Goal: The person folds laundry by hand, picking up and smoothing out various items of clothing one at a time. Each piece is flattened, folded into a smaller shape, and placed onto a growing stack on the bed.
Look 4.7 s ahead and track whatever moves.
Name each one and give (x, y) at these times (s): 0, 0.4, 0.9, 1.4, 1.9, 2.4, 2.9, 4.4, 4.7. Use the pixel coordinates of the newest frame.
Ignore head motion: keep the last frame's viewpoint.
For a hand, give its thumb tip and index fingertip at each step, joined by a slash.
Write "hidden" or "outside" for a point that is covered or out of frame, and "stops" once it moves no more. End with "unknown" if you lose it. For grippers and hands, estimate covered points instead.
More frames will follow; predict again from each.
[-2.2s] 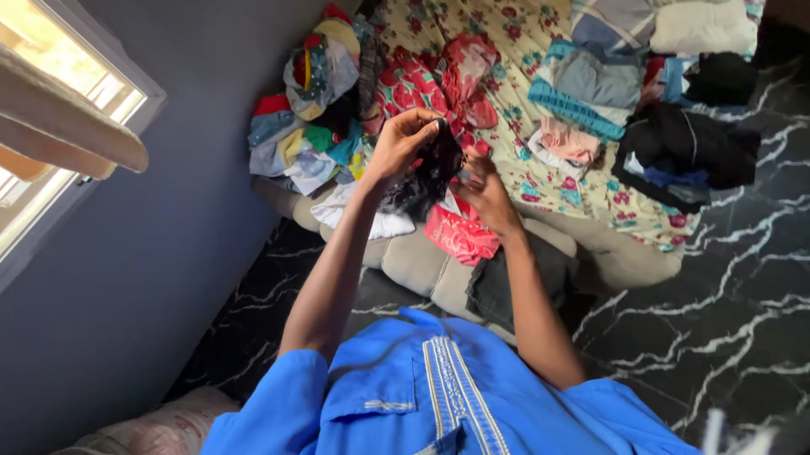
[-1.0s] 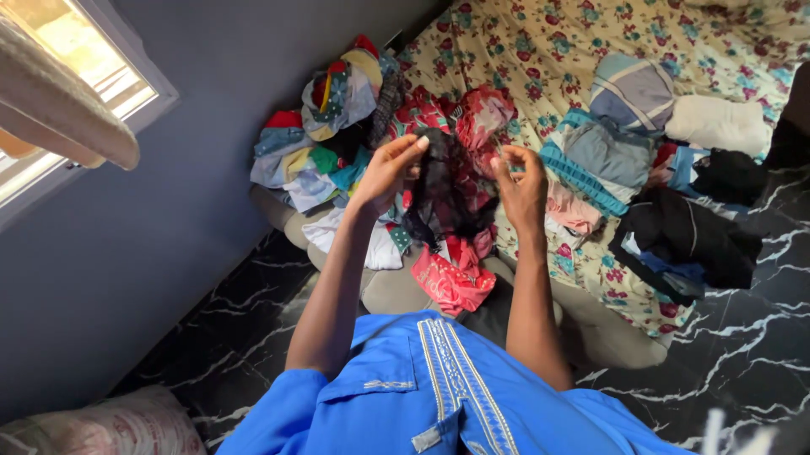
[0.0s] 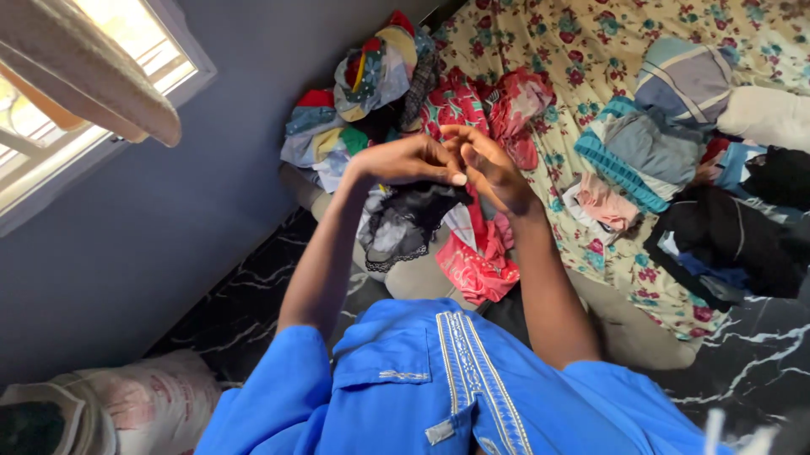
black lace underwear: (411, 217) (405, 208) (438, 164) (446, 150) (450, 165) (452, 133) (453, 167) (497, 168) (477, 205)
left hand: (459, 181)/(455, 189) (415, 163)/(402, 163) (374, 162)/(376, 150) (379, 128)/(380, 113) (437, 135)/(430, 120) (452, 135)/(465, 104) (449, 174)/(449, 162) (444, 171)/(449, 186) (449, 170)/(473, 178)
right hand: (471, 149)/(446, 130) (441, 187)/(429, 177) (506, 160)/(503, 150) (531, 143)/(523, 127) (485, 130)/(484, 113) (481, 131)/(484, 93) (461, 136)/(455, 137) (538, 168)/(531, 157) (514, 222)/(509, 221)

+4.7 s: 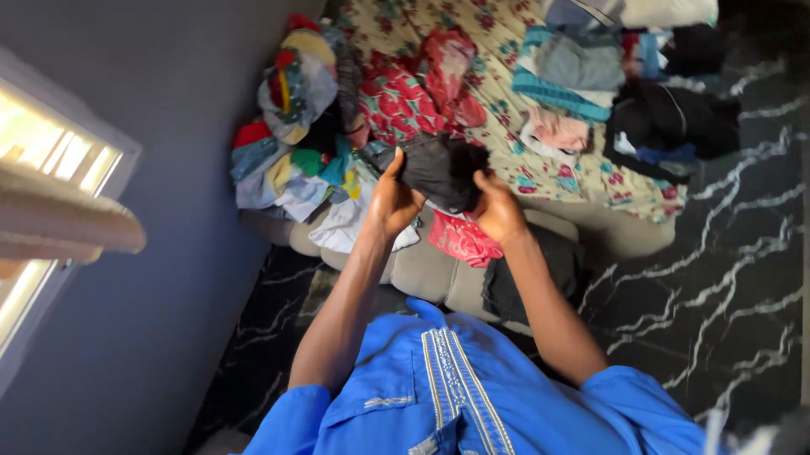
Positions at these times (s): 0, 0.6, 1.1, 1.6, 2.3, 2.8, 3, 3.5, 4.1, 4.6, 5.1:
black lace underwear: (439, 171) (447, 190) (504, 194) (669, 236) outside (778, 129) (787, 107) (737, 83) (701, 81) (736, 49) (736, 49)
left hand: (399, 149)/(425, 147) (439, 196)/(444, 206) (471, 190)/(461, 185) (655, 226)/(653, 224) (808, 161)/(800, 167) (786, 132)/(757, 137) (789, 107)/(768, 112) (746, 85)/(723, 87) (714, 75)/(701, 78) (695, 112)/(673, 112) (693, 283)/(662, 279)
right hand: (479, 172)/(475, 173) (454, 203)/(456, 200) (520, 200)/(514, 213) (698, 253)/(719, 239) outside (800, 132)/(785, 136) (801, 111)/(787, 112) (745, 91)/(740, 90) (722, 78)/(733, 73) (762, 95)/(741, 93) (753, 253)/(728, 244)

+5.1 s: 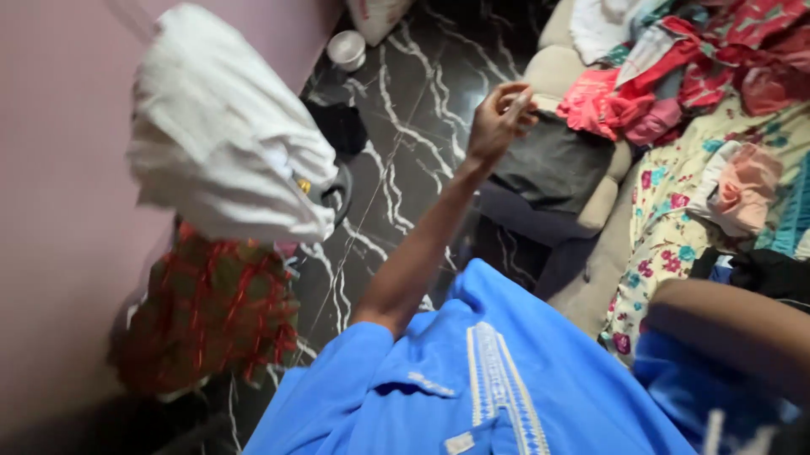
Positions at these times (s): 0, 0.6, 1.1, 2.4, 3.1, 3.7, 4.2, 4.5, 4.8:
red and teal watermelon-print shorts: (747, 40) (747, 40) (747, 40) (652, 60) (606, 30) (628, 54) (622, 43) (615, 44) (641, 41)
left hand: (524, 91)/(527, 84) outside outside outside outside outside outside outside outside
right hand: (555, 105)/(565, 95) (567, 62)/(582, 50) (619, 32)/(640, 32) outside outside outside outside outside outside

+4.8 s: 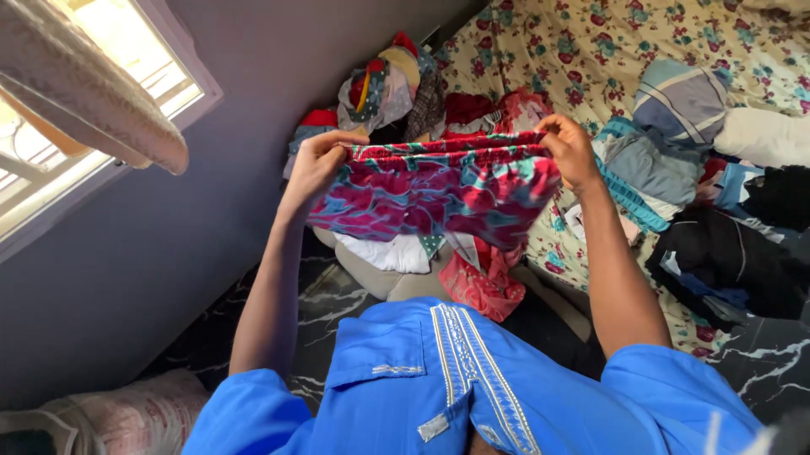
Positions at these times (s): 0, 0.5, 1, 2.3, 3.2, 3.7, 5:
red and teal watermelon-print shorts: (437, 190) (445, 203) (454, 206) (438, 194) (439, 181) (451, 181) (421, 186)
left hand: (344, 151)/(363, 143) (369, 178)/(374, 166) (374, 155)/(370, 161) (386, 144)/(382, 112) (390, 196)/(379, 145) (373, 148)/(371, 153) (396, 173)/(414, 173)
right hand: (536, 141)/(533, 132) (548, 162)/(536, 152) (554, 165)/(553, 172) (484, 185)/(484, 185) (487, 195)/(492, 157) (514, 162)/(506, 150) (435, 145)/(424, 145)

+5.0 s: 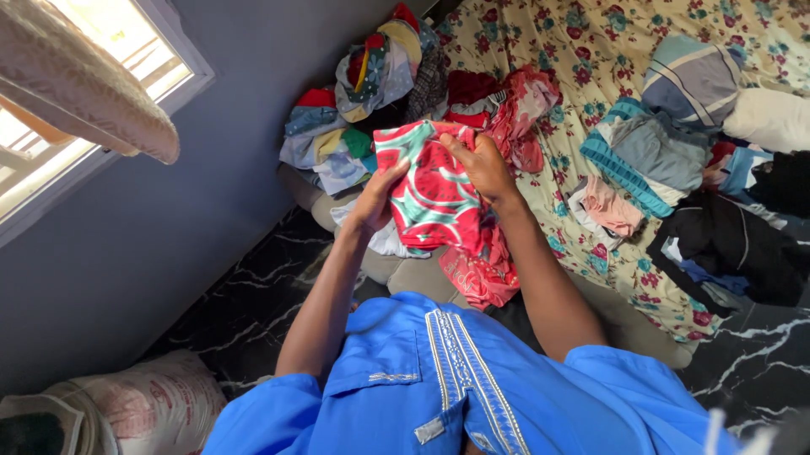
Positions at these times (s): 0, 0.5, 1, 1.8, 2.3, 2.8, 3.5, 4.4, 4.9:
red and teal watermelon-print shorts: (430, 185) (434, 133) (488, 132) (705, 153) (691, 165) (636, 199) (637, 192) stops
red pillowcase with white plaid panel: (482, 272) (482, 272) (482, 272) (482, 272) (482, 272) (482, 272) (480, 243) (496, 171) (496, 166)
left hand: (402, 164)/(421, 163) (394, 151)/(408, 137) (412, 142)/(440, 141) (590, 149)/(602, 172) (619, 149)/(618, 155) (611, 173)/(604, 175) (484, 177)/(480, 182) (482, 153)/(490, 145) (479, 110)/(499, 94)
right hand: (444, 137)/(433, 136) (398, 158)/(419, 116) (498, 147)/(524, 132) (617, 215)/(615, 211) (647, 211)/(648, 208) (600, 248)/(592, 256) (482, 230)/(489, 217) (522, 204)/(521, 193) (582, 155)/(591, 138)

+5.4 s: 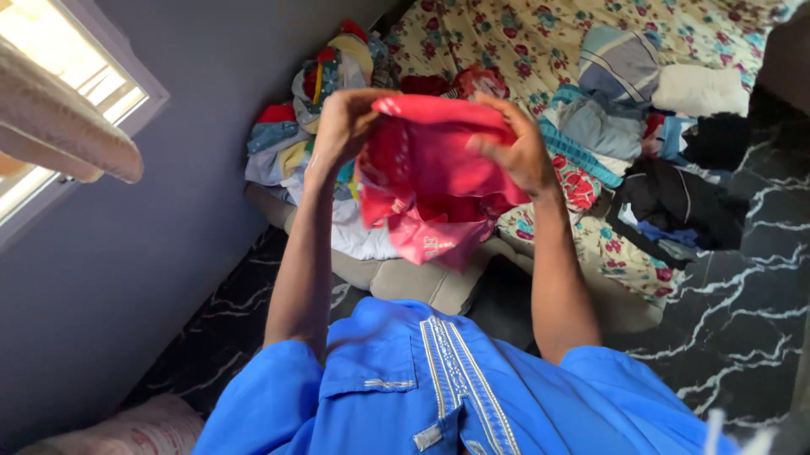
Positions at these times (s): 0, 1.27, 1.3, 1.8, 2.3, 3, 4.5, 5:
red pillowcase with white plaid panel: (438, 171) (437, 176) (436, 175) (426, 158) (454, 161) (427, 205) (411, 228) (436, 222)
left hand: (381, 113)/(396, 97) (296, 138)/(298, 129) (297, 137)/(299, 129) (291, 111)/(295, 105) (294, 112)/(298, 115) (350, 147)/(353, 148) (397, 279)/(410, 297) (441, 241)/(449, 242)
right hand: (471, 142)/(476, 101) (574, 123)/(563, 92) (578, 120)/(567, 89) (564, 103)/(561, 82) (633, 125)/(630, 98) (526, 147)/(526, 137) (450, 244)/(449, 245) (479, 229)/(473, 228)

